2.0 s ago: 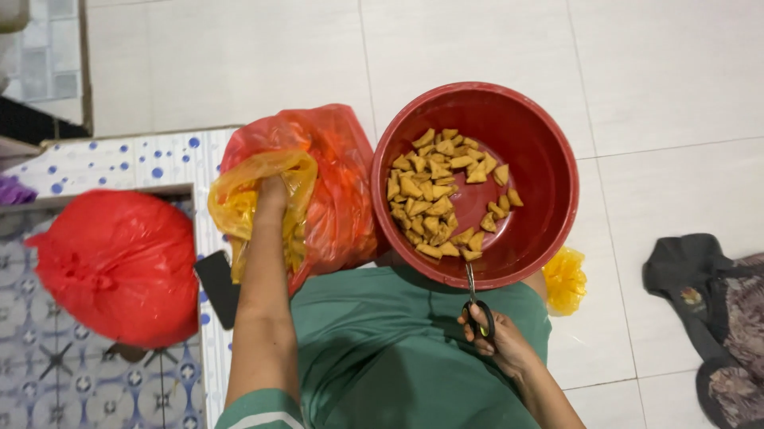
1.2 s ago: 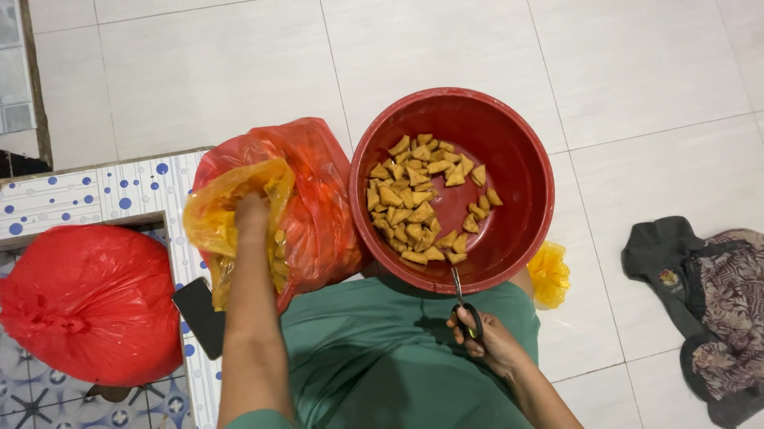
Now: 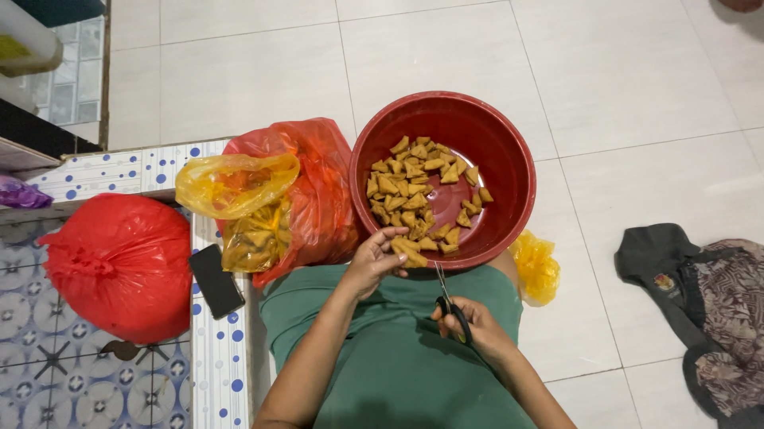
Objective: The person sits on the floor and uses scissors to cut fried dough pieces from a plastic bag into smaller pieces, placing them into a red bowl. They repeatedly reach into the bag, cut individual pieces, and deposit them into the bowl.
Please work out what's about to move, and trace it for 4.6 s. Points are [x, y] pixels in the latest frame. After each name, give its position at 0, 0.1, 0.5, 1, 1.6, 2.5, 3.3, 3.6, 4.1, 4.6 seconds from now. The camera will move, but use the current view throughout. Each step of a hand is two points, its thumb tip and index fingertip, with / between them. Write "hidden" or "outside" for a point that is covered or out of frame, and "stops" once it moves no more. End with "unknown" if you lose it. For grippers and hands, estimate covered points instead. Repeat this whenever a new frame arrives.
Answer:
black-handled scissors: [449, 305] [449, 306] [446, 311] [443, 307] [446, 298] [455, 291] [494, 244] [483, 239] [478, 240] [482, 256]
fried dough piece: [408, 251] [412, 250] [418, 256] [420, 251] [430, 260] [421, 248] hidden hidden hidden hidden
left hand: [406, 256]/[408, 231] [408, 254]/[407, 238] [411, 255]/[415, 239] [415, 254]/[418, 234] [425, 266]/[424, 249] [419, 246]/[427, 238] [258, 178]/[264, 173] [276, 173]/[266, 163] [276, 191]/[272, 190] [256, 210]/[257, 206]
right hand: [443, 315]/[434, 319] [445, 318]/[434, 322] [447, 320]/[431, 330] [444, 312]/[429, 327] [446, 301]/[428, 314] [456, 291]/[443, 308] [495, 237]/[474, 250] [483, 234]/[463, 249] [478, 234]/[460, 248] [482, 254]/[461, 266]

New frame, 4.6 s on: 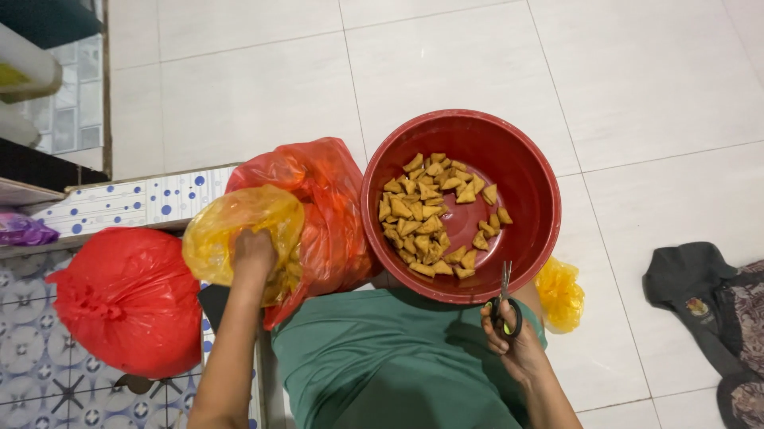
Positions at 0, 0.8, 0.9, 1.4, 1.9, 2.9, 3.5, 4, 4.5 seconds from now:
black-handled scissors: [505, 303] [467, 379] [468, 381] [470, 380] [475, 373] [488, 362] [482, 349] [476, 331] [460, 318]
fried dough piece: hidden [441, 304] [443, 303] [443, 299] [451, 306] [468, 316] [423, 272] hidden hidden
left hand: [263, 247]/[265, 240] [434, 306]/[445, 292] [437, 306]/[441, 296] [434, 303]/[437, 286] [445, 309]/[452, 292] [461, 316]/[467, 300] [418, 275]/[420, 268] [255, 216]/[253, 211] [287, 213]/[283, 207]
right hand: [505, 301]/[482, 312] [465, 390]/[448, 390] [466, 389]/[449, 393] [467, 386]/[452, 396] [477, 375]/[457, 389] [493, 369]/[468, 374] [477, 349]/[469, 366] [471, 331]/[463, 347] [453, 317]/[447, 334]

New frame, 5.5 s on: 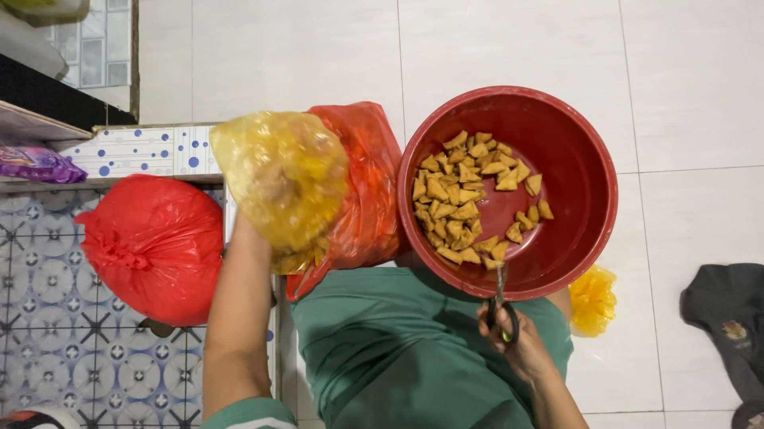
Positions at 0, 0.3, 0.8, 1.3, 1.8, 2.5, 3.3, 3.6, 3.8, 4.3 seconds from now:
black-handled scissors: [500, 306] [506, 286] [565, 328] [589, 367] [636, 367] [589, 369] [630, 297] [603, 292] [588, 291] [610, 302]
nearly empty yellow plastic bag: [282, 176] [402, 231] [481, 327] [501, 344] [573, 358] [550, 353] [594, 292] [589, 294] [594, 300] [599, 293]
yellow plastic bag full of fried dough: [301, 254] [301, 254] [301, 254] [301, 254] [301, 254] [301, 254] [301, 254] [300, 234] stops
left hand: [298, 155]/[301, 147] [394, 216]/[396, 205] [414, 276]/[417, 251] [480, 327]/[495, 310] [569, 351]/[574, 337] [552, 345]/[562, 322] [433, 250]/[445, 235] [284, 210]/[282, 200] [275, 217]/[271, 210] [293, 211]/[272, 210]
right hand: [499, 308]/[478, 314] [499, 295]/[484, 269] [530, 330]/[543, 315] [561, 381]/[572, 345] [602, 361]/[608, 338] [565, 374]/[581, 349] [617, 299]/[637, 297] [591, 296]/[611, 296] [575, 294]/[593, 294] [587, 299]/[615, 303]

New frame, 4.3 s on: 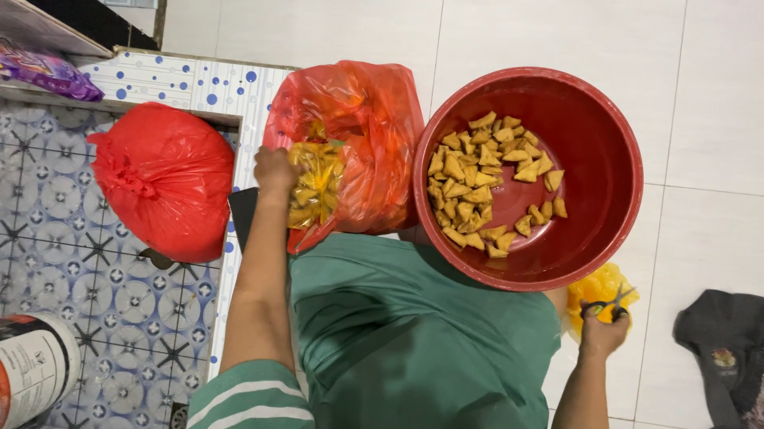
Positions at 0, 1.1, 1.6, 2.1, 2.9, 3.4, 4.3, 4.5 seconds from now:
black-handled scissors: [609, 305] [642, 334] [594, 305] [404, 255] [340, 176] [342, 189] stops
yellow plastic bag full of fried dough: [312, 185] [305, 187] [311, 207] [299, 226] [257, 196] [258, 201] [262, 210] [265, 217]
left hand: [307, 165]/[286, 161] [303, 176]/[305, 179] [307, 164]/[312, 166] [306, 206]/[305, 208] [264, 180]/[269, 177] [258, 193]/[264, 190] [267, 203]/[268, 201] [265, 208]/[269, 205]
right hand: [586, 299]/[613, 308] [629, 319]/[647, 323] [568, 296]/[585, 293] [385, 253]/[392, 262] [334, 158]/[327, 185] [342, 180]/[337, 210] [335, 178]/[330, 207] [336, 178]/[331, 205]

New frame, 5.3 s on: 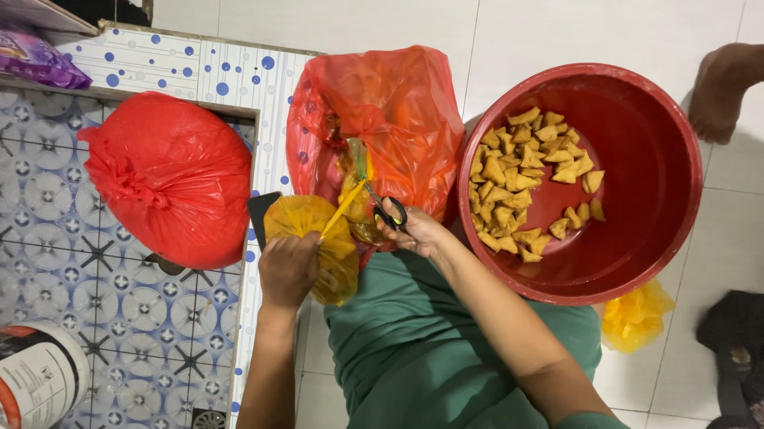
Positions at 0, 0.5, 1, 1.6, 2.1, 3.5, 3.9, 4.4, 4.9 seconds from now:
black-handled scissors: [382, 207] [387, 212] [390, 205] [392, 201] [386, 193] [423, 239] [432, 240] [410, 253] [458, 226]
yellow plastic bag full of fried dough: [313, 244] [304, 233] [306, 239] [305, 238] [305, 239] [385, 249] [384, 256] [380, 257] [371, 261]
left hand: [315, 239]/[317, 234] [309, 232]/[308, 227] [309, 238]/[312, 230] [300, 231]/[302, 227] [303, 230]/[306, 230] [377, 243]/[376, 228] [383, 266]/[376, 240] [378, 272]/[375, 255] [369, 281]/[364, 256]
right hand: [383, 197]/[378, 225] [380, 209]/[382, 232] [378, 204]/[391, 225] [381, 209]/[396, 222] [377, 190]/[385, 214] [392, 256]/[410, 229] [400, 247]/[414, 241] [396, 260]/[393, 246] [433, 241]/[448, 219]

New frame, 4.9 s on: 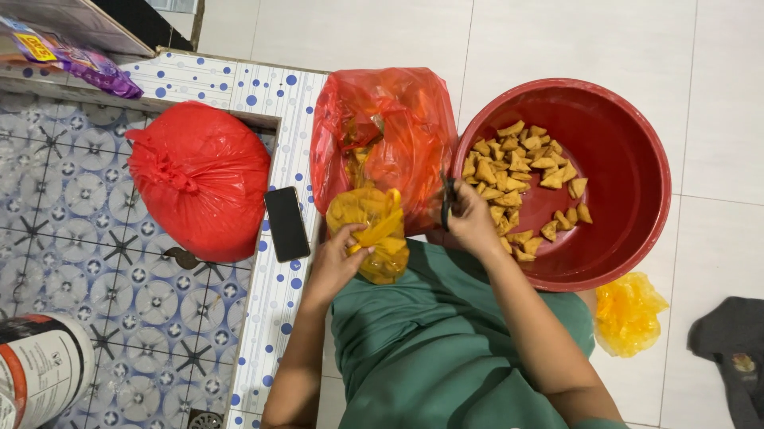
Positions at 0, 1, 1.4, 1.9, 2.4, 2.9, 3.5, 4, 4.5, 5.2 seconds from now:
black-handled scissors: [446, 197] [453, 219] [414, 227] [426, 228] [418, 239] [513, 195] [451, 218] [416, 253] [510, 181] [483, 154]
yellow plastic bag full of fried dough: [370, 234] [387, 239] [379, 231] [381, 235] [387, 235] [415, 213] [432, 162] [434, 152] [431, 153] [425, 154]
left hand: [368, 251]/[365, 229] [369, 249]/[364, 240] [363, 231]/[365, 233] [375, 248]/[372, 237] [373, 249]/[374, 234] [363, 161]/[371, 149] [411, 129]/[417, 116] [398, 95]/[387, 68] [428, 172]/[432, 146] [397, 168]/[399, 146]
right hand: [425, 210]/[438, 192] [422, 233]/[432, 216] [394, 235]/[401, 217] [405, 237]/[413, 213] [408, 251]/[409, 231] [470, 210]/[487, 190] [434, 227]/[442, 215] [428, 260]/[421, 241] [482, 187]/[493, 162] [450, 161]/[475, 139]

